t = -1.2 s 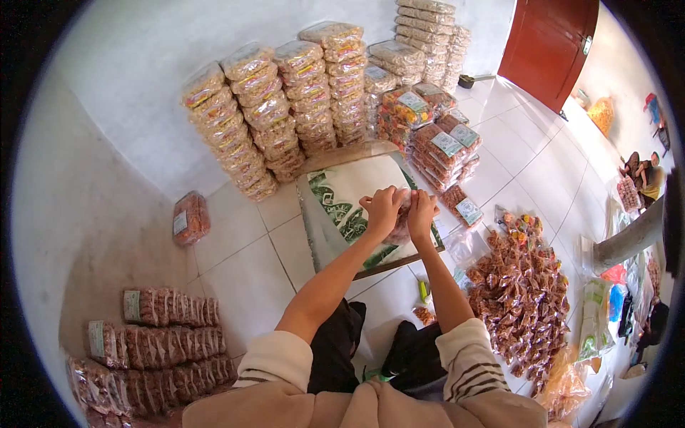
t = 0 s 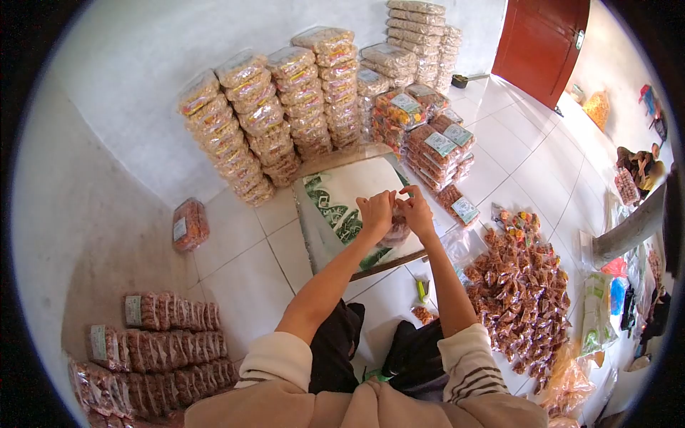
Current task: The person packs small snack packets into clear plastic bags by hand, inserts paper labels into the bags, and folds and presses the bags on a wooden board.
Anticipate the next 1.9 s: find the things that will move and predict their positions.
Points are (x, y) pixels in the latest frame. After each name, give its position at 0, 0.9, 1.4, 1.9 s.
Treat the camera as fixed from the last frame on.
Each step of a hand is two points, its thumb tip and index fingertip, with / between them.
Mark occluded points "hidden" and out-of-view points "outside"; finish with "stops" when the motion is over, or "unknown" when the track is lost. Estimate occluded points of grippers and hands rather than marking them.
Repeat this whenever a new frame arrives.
left hand: (393, 192)/(390, 204) (391, 191)/(385, 190) stops
right hand: (399, 199)/(406, 192) (396, 206)/(395, 202) (400, 194)/(400, 192) (397, 207)/(396, 201)

